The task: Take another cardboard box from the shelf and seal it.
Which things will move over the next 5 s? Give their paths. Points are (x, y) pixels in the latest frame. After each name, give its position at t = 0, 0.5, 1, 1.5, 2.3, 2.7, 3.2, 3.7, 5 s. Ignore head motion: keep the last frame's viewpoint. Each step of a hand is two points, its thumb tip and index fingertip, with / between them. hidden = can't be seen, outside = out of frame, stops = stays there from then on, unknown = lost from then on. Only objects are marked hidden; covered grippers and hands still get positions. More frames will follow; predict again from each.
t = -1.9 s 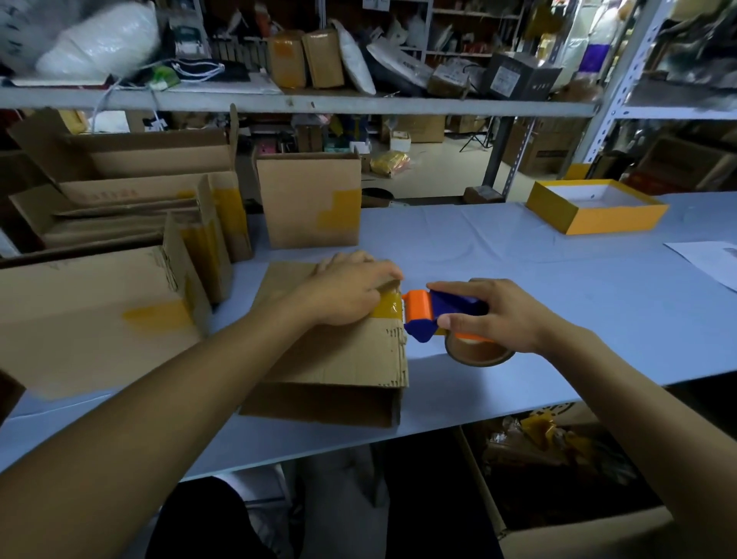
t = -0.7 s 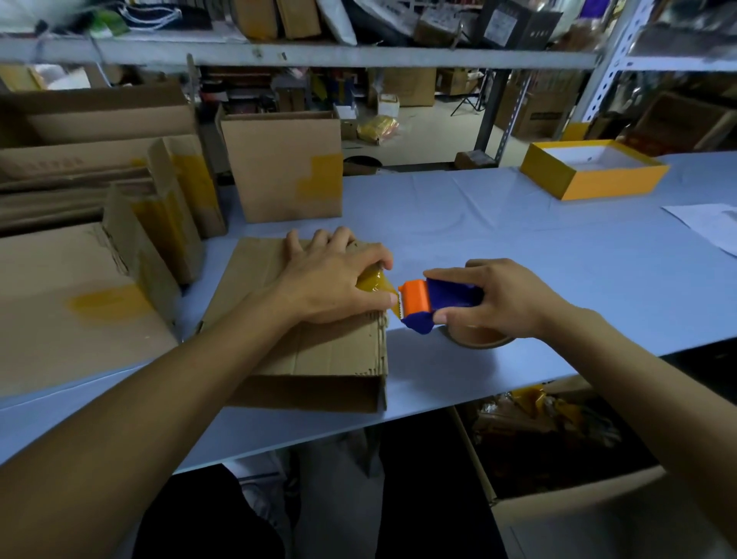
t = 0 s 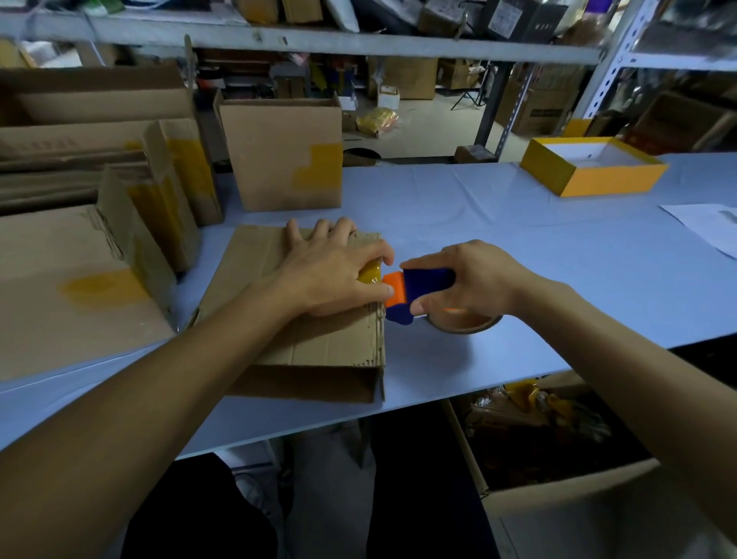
blue and orange tape dispenser: (436, 296) (438, 298) (451, 321) (481, 310) (454, 275) (436, 308) (449, 307) (446, 312) (451, 316)
left hand: (395, 286)/(392, 256) (396, 286)/(392, 256) (396, 287)/(392, 257) (391, 283)/(381, 301) (382, 233)/(383, 251) (352, 272)/(348, 289) (308, 277)/(304, 285) (319, 285)/(302, 294) (372, 292)/(391, 276)
right hand: (414, 299)/(401, 259) (409, 297)/(403, 263) (411, 289)/(409, 292) (446, 288)/(444, 271) (443, 274)/(443, 215) (420, 304)/(411, 240) (433, 298)/(421, 243) (433, 309)/(421, 255) (440, 317)/(427, 264)

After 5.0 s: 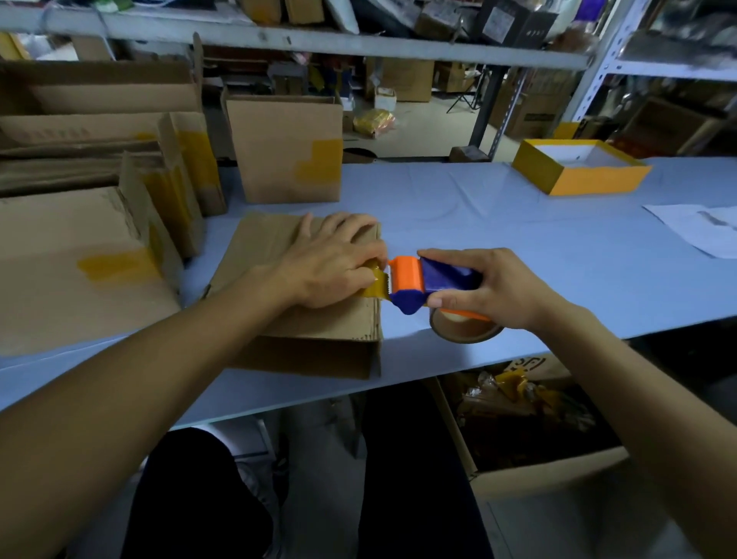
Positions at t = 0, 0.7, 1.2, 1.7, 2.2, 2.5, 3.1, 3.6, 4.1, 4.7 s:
small brown cardboard box: (302, 294) (300, 293) (299, 294) (297, 295) (295, 296) (293, 281) (324, 243) (326, 241) (320, 220) (315, 218)
blue and orange tape dispenser: (444, 293) (433, 299) (437, 303) (475, 296) (421, 257) (442, 262) stops
left hand: (371, 275)/(389, 262) (369, 275)/(384, 271) (369, 274)/(384, 270) (367, 274)/(385, 268) (403, 295)/(350, 225) (361, 298)/(351, 223) (322, 264)/(323, 228) (334, 249)/(326, 234) (317, 234)/(305, 215) (319, 240)/(300, 207)
right hand: (434, 296)/(423, 250) (411, 307)/(400, 263) (406, 302)/(401, 272) (442, 284)/(442, 261) (432, 261)/(410, 224) (384, 262)/(354, 227) (353, 264)/(366, 237) (356, 249)/(355, 224) (339, 231)/(343, 211) (337, 238)/(341, 216)

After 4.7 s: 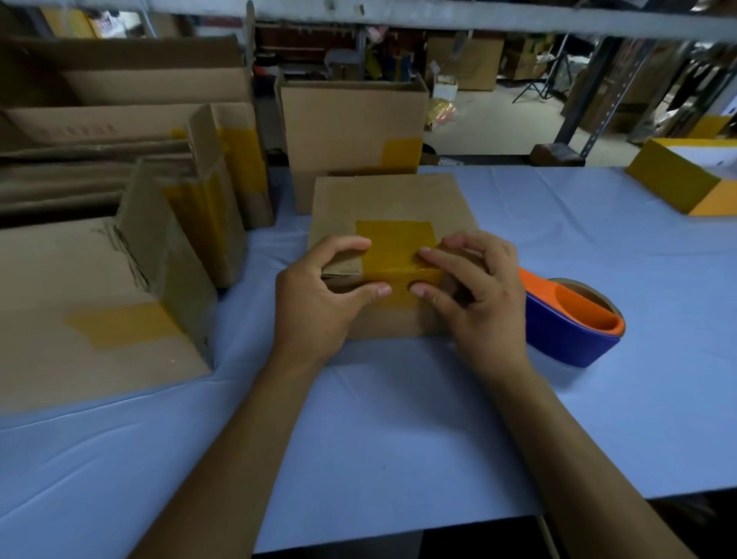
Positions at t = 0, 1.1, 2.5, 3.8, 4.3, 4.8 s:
small brown cardboard box: (391, 256) (391, 255) (394, 255) (467, 244) (409, 389) (419, 368)
left hand: (393, 285)/(371, 238) (379, 273)/(375, 253) (381, 274)/(381, 253) (381, 240)/(339, 202) (359, 305)/(338, 260) (494, 438)/(393, 286)
right hand: (417, 283)/(425, 250) (417, 273)/(418, 252) (401, 292)/(424, 246) (571, 239)/(513, 254) (476, 306)/(482, 277) (481, 276)/(496, 243)

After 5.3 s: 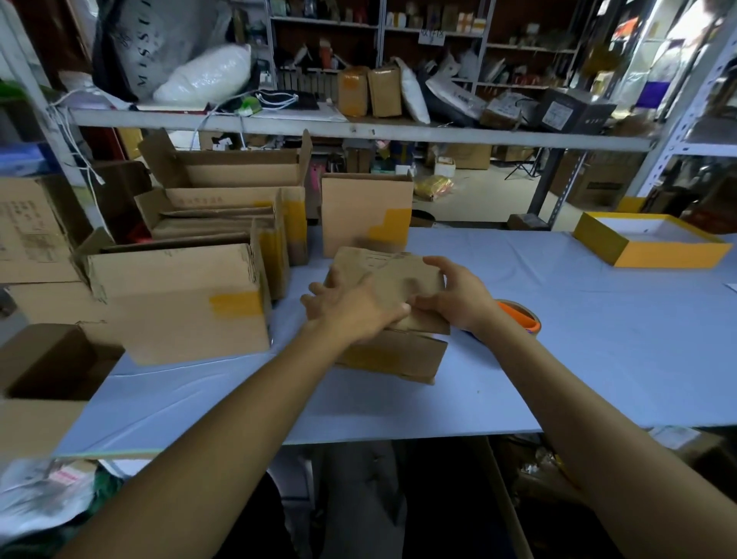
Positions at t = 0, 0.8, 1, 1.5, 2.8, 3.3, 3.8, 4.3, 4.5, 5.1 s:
small brown cardboard box: (386, 313) (382, 330) (384, 335) (390, 338) (385, 345) stops
blue and orange tape dispenser: (509, 319) (509, 319) (509, 319) (511, 339) (494, 296) (507, 310) (527, 312) (508, 320) stops
left hand: (401, 305)/(376, 277) (401, 301)/(380, 265) (425, 298)/(392, 259) (424, 309)/(430, 273) (439, 273)/(433, 276) (420, 280)/(416, 287) (400, 284)/(399, 295) (439, 297)/(446, 283) (439, 291)/(433, 271) (434, 287)/(453, 275)
right hand: (408, 294)/(424, 256) (428, 286)/(443, 284) (465, 283)/(461, 303) (504, 340)/(505, 310) (483, 291)/(477, 248) (499, 307)/(492, 267) (518, 306)/(507, 273) (496, 320)/(482, 284) stops

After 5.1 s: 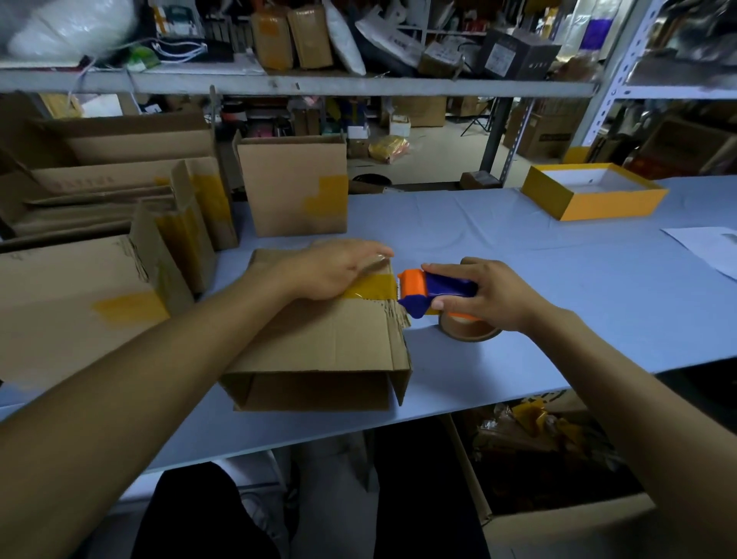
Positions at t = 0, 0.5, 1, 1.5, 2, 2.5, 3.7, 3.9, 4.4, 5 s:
small brown cardboard box: (318, 332) (321, 335) (313, 331) (310, 331) (308, 330) (307, 329) (301, 319) (301, 291) (302, 288) (301, 285)
blue and orange tape dispenser: (449, 299) (445, 300) (456, 298) (436, 302) (431, 303) (448, 320) (447, 289) stops
left hand: (370, 265)/(391, 249) (413, 295)/(394, 274) (396, 292)/(393, 276) (406, 300)/(398, 270) (405, 304)/(400, 268) (404, 304)/(397, 268) (382, 320)/(368, 236) (341, 305)/(353, 243) (336, 322)/(338, 245) (337, 302)/(301, 248)
right hand: (437, 297)/(426, 260) (437, 303)/(426, 263) (452, 298)/(438, 263) (429, 310)/(412, 274) (416, 304)/(399, 274) (412, 282)/(424, 304) (404, 281)/(377, 257) (369, 284)/(360, 272) (347, 303)/(348, 263) (344, 300)/(348, 262)

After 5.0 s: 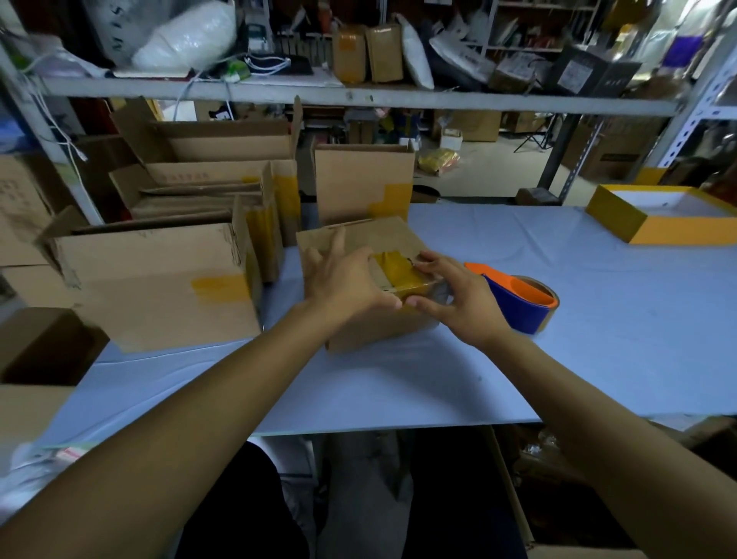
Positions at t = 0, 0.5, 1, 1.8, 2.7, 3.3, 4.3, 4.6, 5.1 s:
small brown cardboard box: (368, 282) (367, 289) (369, 288) (366, 287) (365, 305) (386, 318) (390, 326) stops
blue and orange tape dispenser: (515, 299) (515, 299) (515, 299) (515, 299) (515, 299) (515, 299) (510, 277) (494, 275) (526, 285)
left hand: (401, 301)/(369, 248) (397, 314)/(386, 270) (377, 305)/(354, 254) (359, 297)/(364, 292) (391, 306)/(383, 268) (418, 274)/(411, 244) (460, 240)/(461, 248) (445, 256)/(448, 252) (393, 258)/(388, 262)
right hand: (410, 299)/(414, 264) (410, 290)/(417, 268) (392, 290)/(412, 272) (397, 296)/(395, 278) (413, 289)/(410, 285) (453, 250)/(450, 249) (537, 258)/(509, 256) (496, 262)/(489, 236) (515, 291)/(510, 239)

